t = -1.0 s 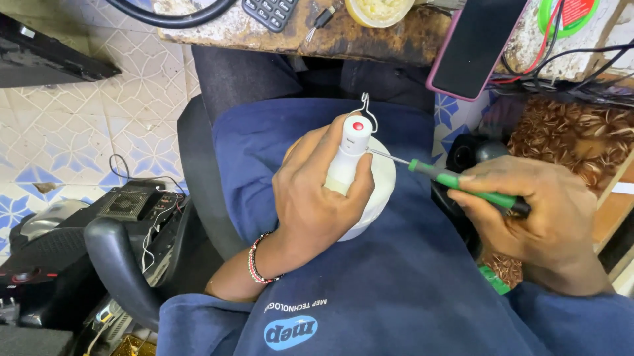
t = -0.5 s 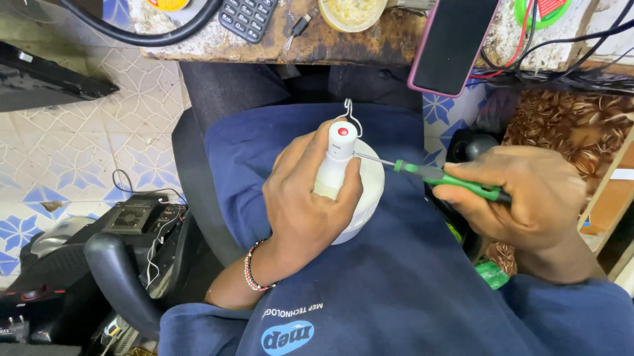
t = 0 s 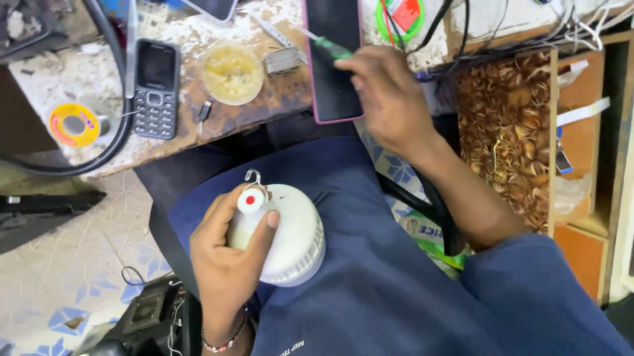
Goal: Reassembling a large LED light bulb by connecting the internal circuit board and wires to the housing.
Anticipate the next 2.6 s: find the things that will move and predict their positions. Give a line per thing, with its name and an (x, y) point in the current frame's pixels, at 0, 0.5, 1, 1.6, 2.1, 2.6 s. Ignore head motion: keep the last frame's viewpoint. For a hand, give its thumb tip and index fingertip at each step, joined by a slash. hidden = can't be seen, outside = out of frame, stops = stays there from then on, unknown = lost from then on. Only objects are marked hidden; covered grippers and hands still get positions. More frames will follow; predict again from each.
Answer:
large white LED bulb with hook: (278, 232) (293, 211) (270, 231) (270, 228) (285, 223) (288, 221)
black charging cable plug: hidden hidden (306, 159) (291, 197) (295, 196) (297, 194)
left hand: (274, 212)/(261, 188) (285, 195)/(278, 176) (261, 212)/(260, 185) (280, 205)/(245, 196) (293, 203)/(257, 193) (296, 201)/(262, 193)
right hand: (361, 72)/(350, 61) (377, 150)/(373, 128) (311, 160)/(307, 153) (295, 204)/(296, 190) (297, 201)/(301, 190) (298, 198)/(304, 192)

